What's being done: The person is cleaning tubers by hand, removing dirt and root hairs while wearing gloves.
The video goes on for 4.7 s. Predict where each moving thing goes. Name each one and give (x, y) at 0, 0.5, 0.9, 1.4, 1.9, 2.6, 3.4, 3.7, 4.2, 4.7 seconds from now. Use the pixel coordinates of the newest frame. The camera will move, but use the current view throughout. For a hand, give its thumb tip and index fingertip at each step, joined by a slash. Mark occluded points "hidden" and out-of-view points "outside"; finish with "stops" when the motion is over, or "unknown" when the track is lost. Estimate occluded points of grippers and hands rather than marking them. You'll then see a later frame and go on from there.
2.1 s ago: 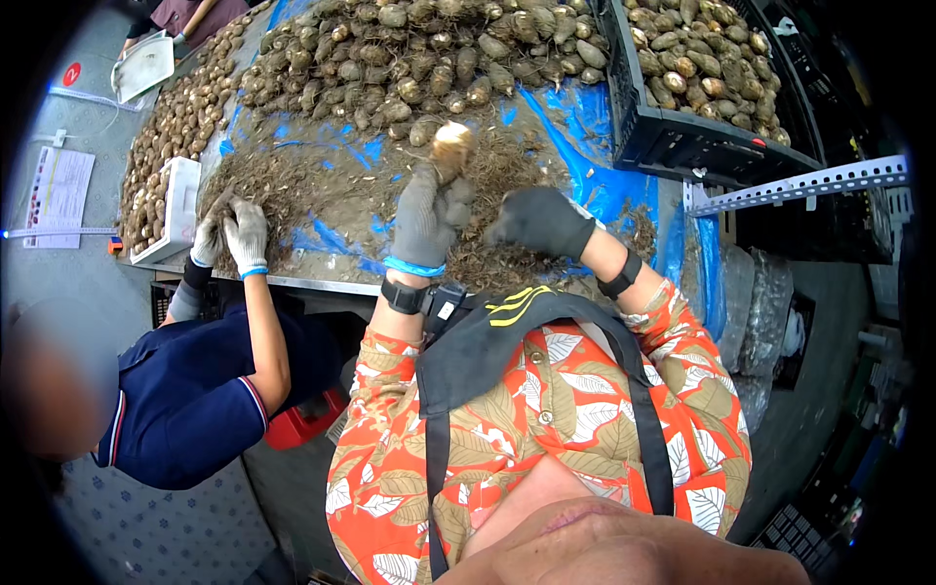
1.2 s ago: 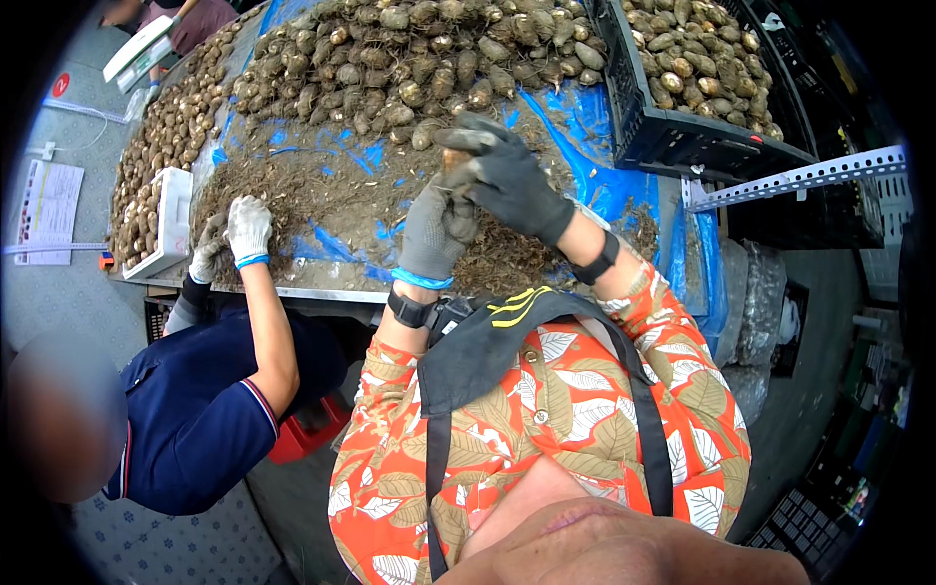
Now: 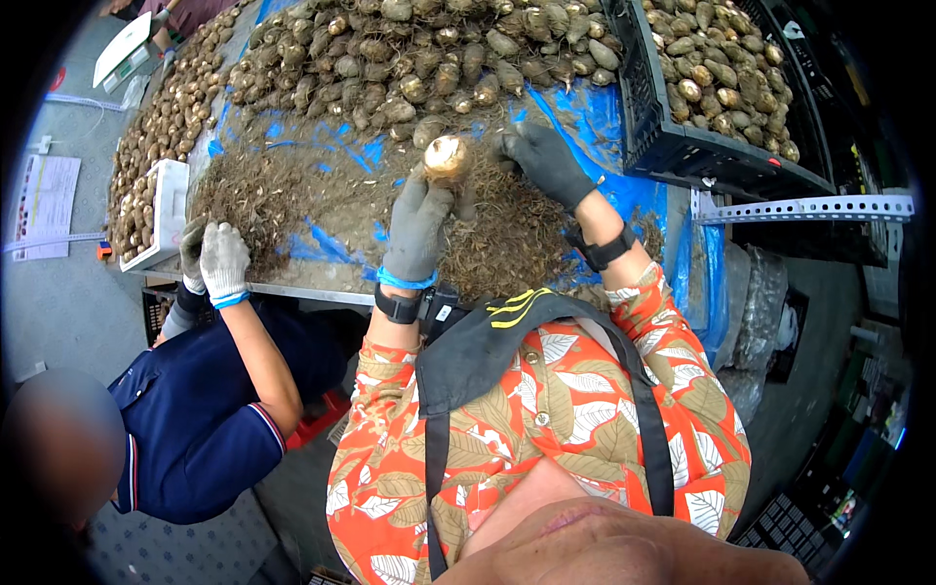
taro tuber with white cut end: (445, 158) (426, 153) (439, 152) (444, 146) (465, 159) (443, 170) (439, 183) (443, 188) (437, 184) (459, 191)
left hand: (446, 187)/(451, 156) (421, 181)/(436, 149) (436, 168)/(447, 151) (422, 169)/(454, 169) (451, 173)/(449, 147) (408, 160)/(460, 148) (426, 177)/(436, 128) (445, 195)/(427, 124) (435, 193)/(423, 121) (471, 197)/(467, 147)
right hand: (500, 154)/(489, 140) (477, 178)/(471, 168) (466, 153)/(450, 129) (470, 155)/(464, 138) (465, 183)/(478, 167) (468, 185)/(462, 154) (468, 178)/(461, 162) (487, 158)/(478, 153) (486, 177)/(474, 164) (503, 139)/(493, 140)

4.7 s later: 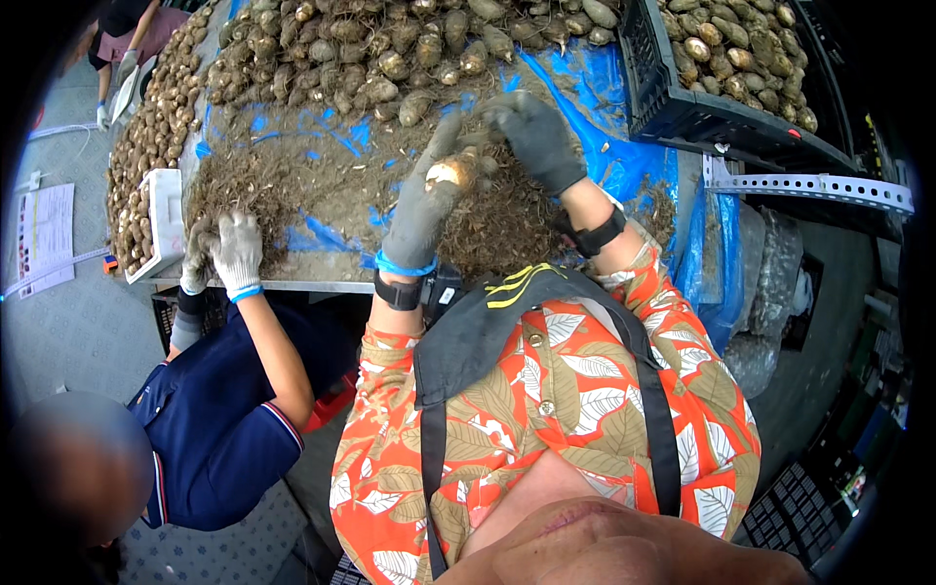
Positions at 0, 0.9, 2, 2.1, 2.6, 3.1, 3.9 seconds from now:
taro tuber with white cut end: (450, 174) (460, 180) (460, 167) (463, 167) (452, 155) (458, 151) (467, 168)
left hand: (462, 182)/(456, 123) (472, 198)/(442, 107) (481, 183)/(442, 111) (480, 187)/(441, 111) (465, 175)/(439, 120) (472, 181)/(451, 120) (468, 185)/(458, 138)
right hand: (497, 112)/(487, 113) (480, 168)/(469, 160) (470, 153)/(457, 141) (486, 116)/(479, 119) (482, 148)/(468, 132) (507, 124)/(490, 111) (531, 121)/(513, 144)

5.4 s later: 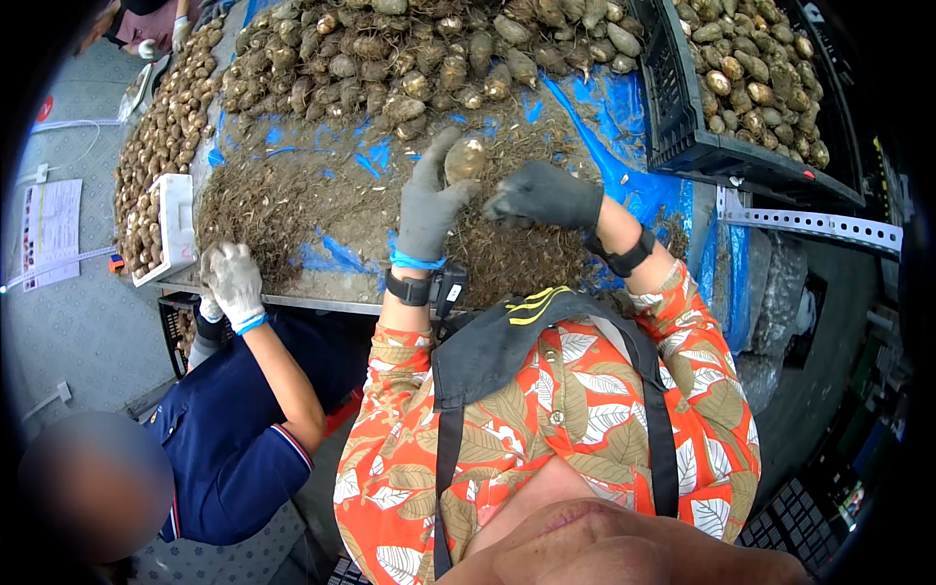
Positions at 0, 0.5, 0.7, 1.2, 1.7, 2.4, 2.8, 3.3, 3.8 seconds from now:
taro tuber with white cut end: (465, 159) (468, 168) (455, 167) (469, 162) (493, 197) (511, 176) (527, 178) (524, 188) (513, 195)
left hand: (481, 184)/(451, 133) (478, 184)/(476, 143) (444, 192)/(465, 146) (470, 212)/(489, 174) (466, 185)/(497, 167) (498, 189)/(509, 146) (505, 187)/(523, 151) (510, 200)/(530, 165) (505, 216)/(513, 167)
right hand: (497, 212)/(501, 207) (502, 168)/(490, 158) (524, 215)/(526, 206) (482, 203)/(448, 197) (498, 190)/(475, 163) (511, 200)/(511, 145) (520, 201)/(527, 143) (565, 170)/(552, 157) (544, 187)/(546, 179)

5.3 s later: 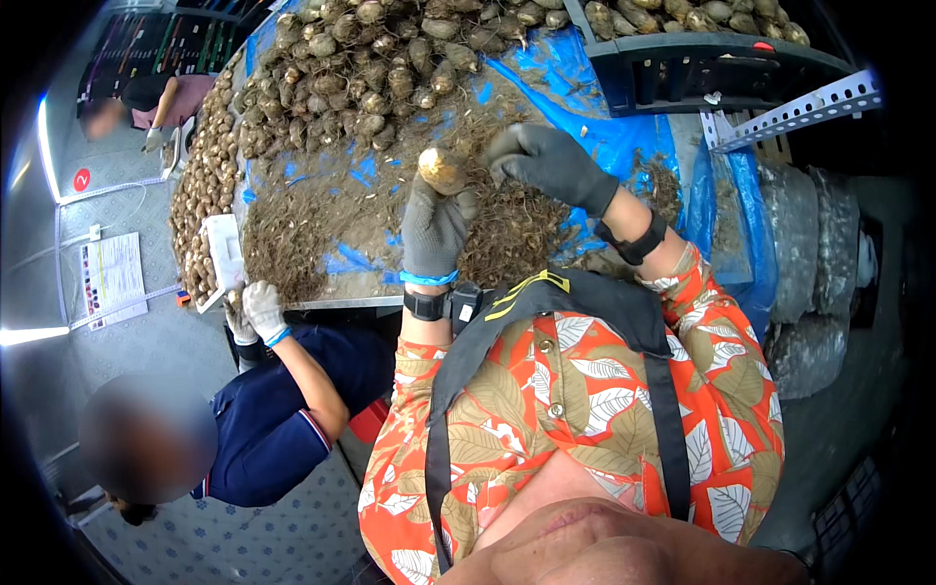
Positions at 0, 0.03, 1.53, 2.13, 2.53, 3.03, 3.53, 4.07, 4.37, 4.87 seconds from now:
taro tuber with white cut end: (440, 170) (447, 170) (436, 163) (445, 171) (455, 181) (431, 174) (458, 163) (461, 163) (479, 174) (392, 227)
left hand: (416, 176)/(446, 159) (427, 176)/(455, 156) (405, 169)/(442, 139) (404, 164)/(453, 135) (422, 163)/(465, 156) (391, 166)/(445, 146) (436, 166)/(443, 141) (456, 185)/(427, 132) (481, 183)/(461, 130) (385, 204)/(406, 208)
right hand: (497, 167)/(492, 163) (489, 166)/(484, 160) (499, 188)/(491, 180) (498, 157)/(507, 149) (480, 148)/(475, 144) (498, 184)/(497, 180) (493, 136)/(484, 134) (527, 116)/(508, 116) (496, 157)/(491, 149) (537, 172)/(539, 179)

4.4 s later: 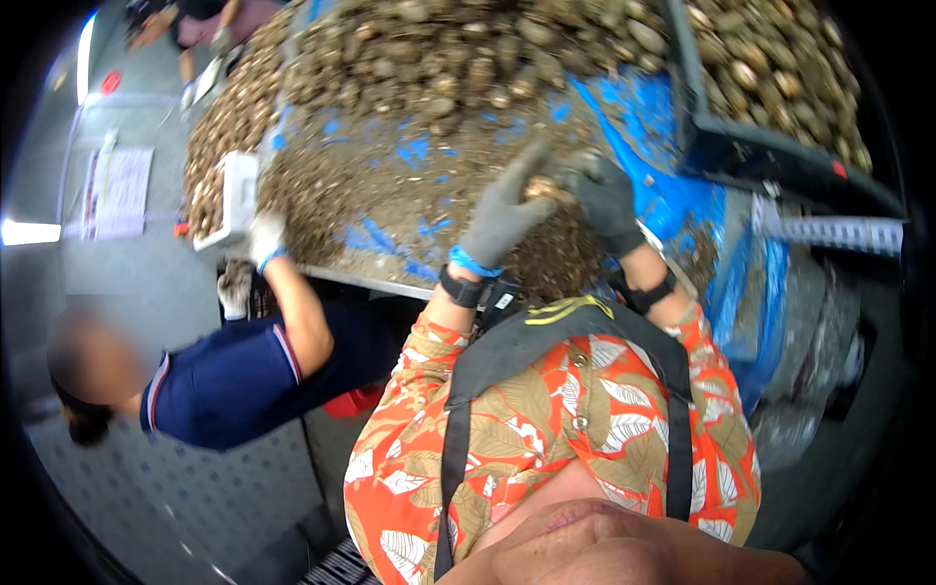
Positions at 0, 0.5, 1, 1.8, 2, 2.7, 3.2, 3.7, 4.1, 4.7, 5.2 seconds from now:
taro tuber with white cut end: (547, 190) (440, 219) hidden hidden hidden hidden hidden hidden hidden hidden hidden
hairy taro tuber: hidden hidden hidden (461, 120) (503, 145) (547, 148) (550, 144) (553, 149) (563, 177) (567, 196) (548, 153)
left hand: (548, 200)/(539, 141) (440, 194)/(458, 203) (237, 159)/(241, 143) (458, 127)/(448, 97) (496, 164)/(487, 112) (542, 159)/(534, 125) (545, 162)/(529, 115) (548, 172)/(522, 114) (542, 199)/(541, 130) (561, 203)/(546, 139) (547, 173)/(531, 131)
right hand: (565, 177)/(560, 167) (593, 199)/(592, 206) (597, 219)/(591, 220) (593, 200)/(588, 202) (554, 159)/(545, 121) (571, 172)/(569, 165) (579, 155)/(573, 148) (580, 160)/(572, 132) (584, 143)/(581, 141) (578, 176)/(580, 164) (547, 235)/(554, 226)

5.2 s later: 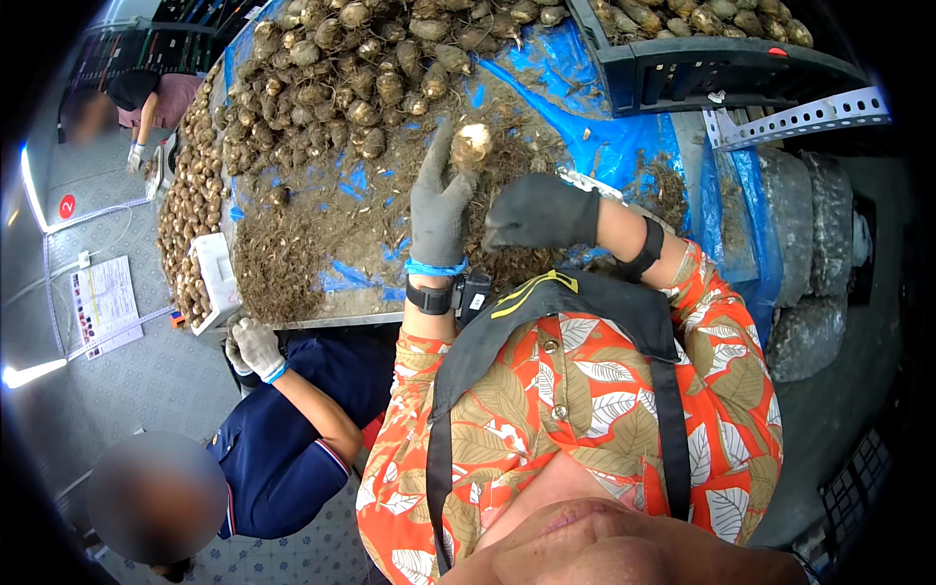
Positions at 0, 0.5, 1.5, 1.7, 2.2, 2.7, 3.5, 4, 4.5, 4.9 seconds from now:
hairy taro tuber: (471, 146) (473, 145) (475, 145) (467, 162) (467, 165) (464, 171) (445, 184) (446, 174) (467, 166) (459, 167)
left hand: (473, 166)/(450, 130) (460, 169)/(456, 130) (464, 158)/(471, 133) (447, 156)/(459, 134) (433, 155)/(476, 144) (426, 155)/(473, 149) (445, 167)/(479, 138) (407, 160)/(453, 132) (440, 167)/(459, 129) (447, 172)/(443, 134)
right hand: (495, 225)/(500, 213) (475, 177)/(465, 168) (491, 173)/(505, 154) (488, 220)/(497, 208) (490, 199)/(495, 192) (483, 203)/(496, 192) (493, 213)/(491, 195) (515, 191)/(524, 176) (480, 172)/(477, 146) (494, 172)/(506, 153)

